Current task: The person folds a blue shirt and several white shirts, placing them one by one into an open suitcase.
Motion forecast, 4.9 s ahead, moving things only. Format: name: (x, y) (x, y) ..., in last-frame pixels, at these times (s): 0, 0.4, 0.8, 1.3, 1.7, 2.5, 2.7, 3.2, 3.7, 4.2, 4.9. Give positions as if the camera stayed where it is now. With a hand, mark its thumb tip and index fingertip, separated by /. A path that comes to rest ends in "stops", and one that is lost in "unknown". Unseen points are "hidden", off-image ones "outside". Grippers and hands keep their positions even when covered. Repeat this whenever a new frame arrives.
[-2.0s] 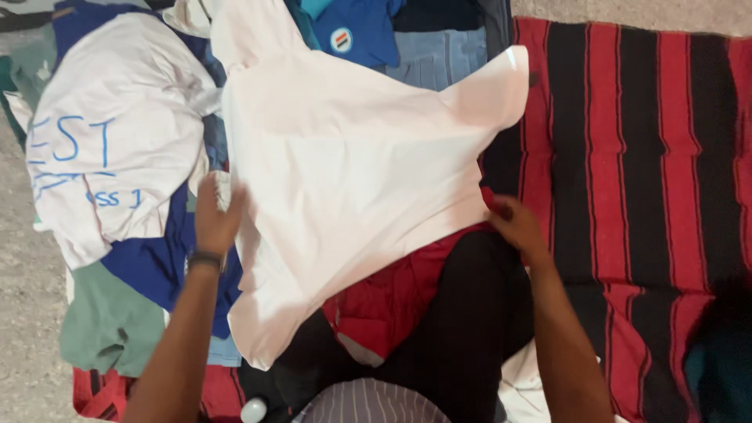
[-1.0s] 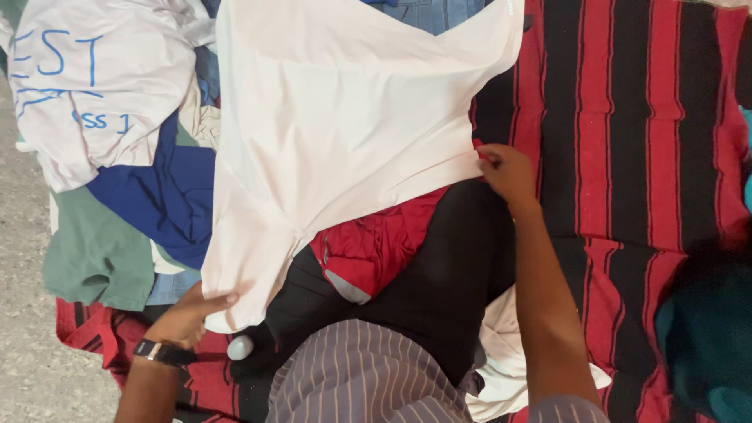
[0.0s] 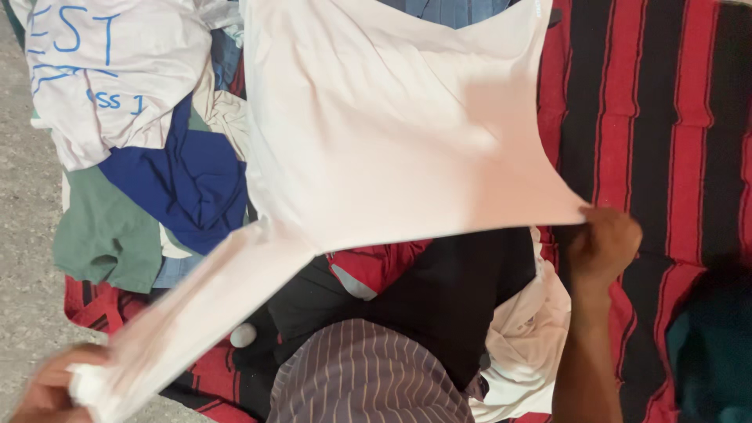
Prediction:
white long-sleeve shirt with round black logo: (382, 147) (378, 152) (370, 129) (370, 94) (381, 107) (366, 109) (368, 113) (373, 102) (373, 108) (374, 96) (372, 100)
left hand: (112, 395)/(123, 355) (175, 404)/(188, 375) (107, 235)/(127, 203) (125, 144)/(157, 107) (186, 193)/(221, 149) (275, 196)/(228, 164) (278, 199)/(258, 171) (241, 185)/(240, 173) (241, 184)/(235, 176) (252, 189)/(244, 183) (264, 200)/(242, 204)
right hand: (588, 222)/(584, 213) (555, 246)/(545, 236) (548, 158)/(543, 148) (451, 142)/(452, 132) (285, 236)/(284, 199) (458, 202)/(460, 199) (483, 211)/(486, 192) (526, 164)/(521, 153) (517, 168)/(515, 162) (523, 122)/(533, 107) (486, 128)/(520, 139)

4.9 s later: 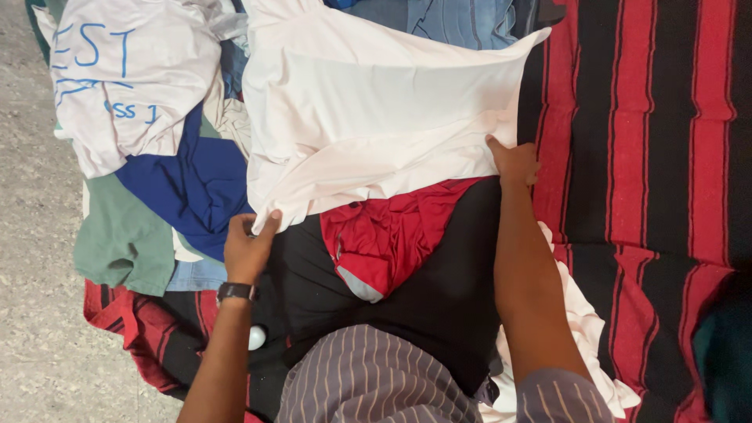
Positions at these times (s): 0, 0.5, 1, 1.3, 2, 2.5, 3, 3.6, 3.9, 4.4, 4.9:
white long-sleeve shirt with round black logo: (374, 118) (375, 115) (376, 113) (374, 116) (376, 151) (373, 197) (379, 197) (387, 184) (391, 181) (388, 200) (388, 207)
left hand: (275, 213)/(256, 218) (269, 205)/(260, 205) (266, 205)/(261, 202) (264, 205)/(258, 200) (203, 244)/(197, 238) (243, 285)/(240, 263) (299, 132)/(282, 111) (279, 126)/(275, 124) (323, 111)/(332, 94) (337, 127)/(343, 124) (323, 147)/(321, 149)
right hand: (488, 139)/(522, 148) (485, 138)/(504, 153) (484, 137)/(502, 140) (496, 138)/(509, 133) (542, 205)/(581, 174) (548, 235)/(580, 213) (497, 153)/(496, 135) (529, 125)/(532, 118) (526, 135)/(528, 132) (530, 172)/(527, 170) (527, 172)/(515, 163)

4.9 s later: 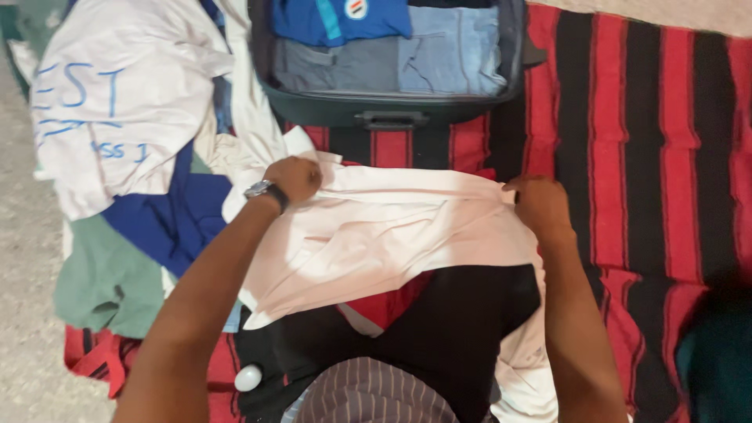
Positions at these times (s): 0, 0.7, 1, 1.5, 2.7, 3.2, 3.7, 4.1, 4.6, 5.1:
white long-sleeve shirt with round black logo: (382, 235) (381, 238) (376, 234) (378, 227) (352, 218) (366, 220) (370, 216) (374, 215) (378, 221) (361, 223)
left hand: (315, 177)/(313, 179) (277, 127)/(269, 126) (243, 176)/(247, 182) (271, 140)/(258, 131) (323, 278)/(347, 258) (304, 178)/(282, 166) (279, 180)/(263, 171) (293, 201)/(274, 183) (293, 221)/(290, 208) (424, 245)/(422, 206)
right hand: (517, 199)/(505, 190) (430, 256)/(424, 238) (419, 252)/(414, 233) (408, 260)/(402, 241) (365, 249)/(366, 238) (428, 218)/(414, 197) (463, 205)/(463, 185) (468, 187)/(474, 168) (471, 209)/(474, 207) (481, 210)/(513, 209)

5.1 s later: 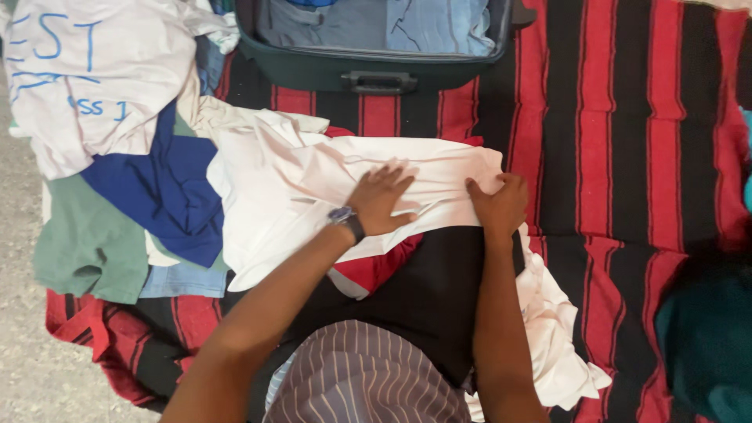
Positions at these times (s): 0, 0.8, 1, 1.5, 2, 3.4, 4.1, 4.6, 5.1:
white long-sleeve shirt with round black logo: (347, 194) (340, 194) (312, 191) (307, 189) (300, 187) (304, 179) (270, 172) (260, 179) (258, 162)
left hand: (411, 216)/(410, 176) (380, 166)/(403, 166) (341, 164)/(380, 163) (329, 155)/(368, 153) (355, 162)/(325, 149) (401, 210)/(410, 178) (228, 235)/(231, 225) (189, 216)/(224, 196) (232, 204)/(210, 179)
right hand: (470, 181)/(500, 180) (461, 168)/(472, 151) (382, 211)/(377, 179) (376, 200)/(376, 172) (376, 201)/(363, 187) (411, 138)/(406, 127) (226, 200)/(214, 181) (290, 212)/(291, 177) (267, 240)/(239, 187)

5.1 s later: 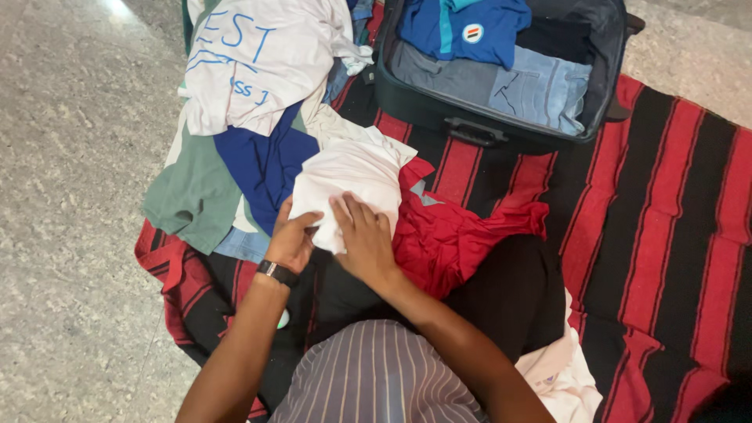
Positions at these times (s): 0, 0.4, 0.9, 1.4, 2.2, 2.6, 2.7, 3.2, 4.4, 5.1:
white long-sleeve shirt with round black logo: (350, 188) (373, 133) (440, 172) (456, 229) (527, 113) (500, 62) (483, 82) (564, 73) (545, 77) (543, 77)
left hand: (317, 216)/(304, 192) (315, 184)/(317, 172) (360, 193)/(399, 184) (391, 225)/(391, 196) (464, 106)/(463, 57) (442, 57)/(439, 28) (433, 71)/(431, 51) (500, 74)/(486, 44) (371, 176)/(367, 146) (372, 176)/(366, 147)
right hand: (338, 253)/(333, 201) (394, 149)/(394, 127) (487, 144)/(463, 134) (518, 243)/(512, 230) (591, 140)/(594, 124) (550, 72)/(554, 59) (534, 84)/(534, 75) (629, 70)/(648, 55) (487, 88)/(517, 59) (470, 78)/(488, 55)

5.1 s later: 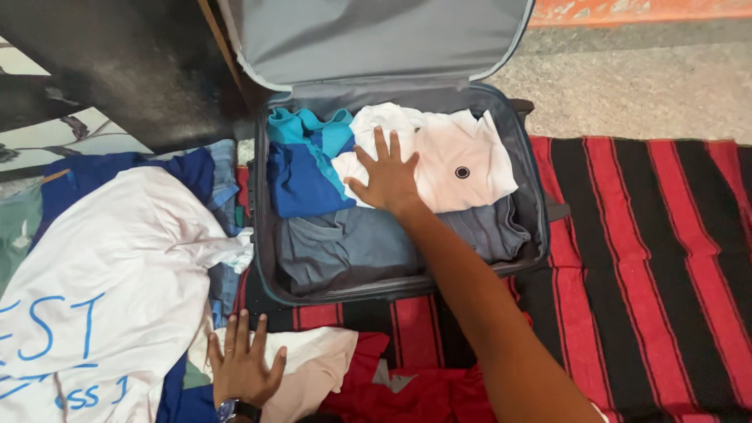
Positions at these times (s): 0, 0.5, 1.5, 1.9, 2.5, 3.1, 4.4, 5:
white long-sleeve shirt with round black logo: (429, 159) (417, 154) (415, 159) (401, 173) (409, 167) stops
white T-shirt with blue handwriting: (106, 300) (106, 300) (106, 300) (106, 300) (106, 300) (106, 300) (212, 324) (261, 373)
left hand: (282, 348)/(260, 314) (278, 346)/(258, 313) (278, 353)/(257, 321) (274, 351)/(253, 318) (268, 361)/(247, 323) (191, 393)/(168, 374) outside outside
right hand: (348, 182)/(358, 146) (408, 160)/(436, 124) (374, 182)/(380, 140) (362, 236)/(374, 188) (365, 382)/(345, 352) (377, 370)/(351, 339) (391, 375)/(366, 357) (522, 349)/(505, 341)

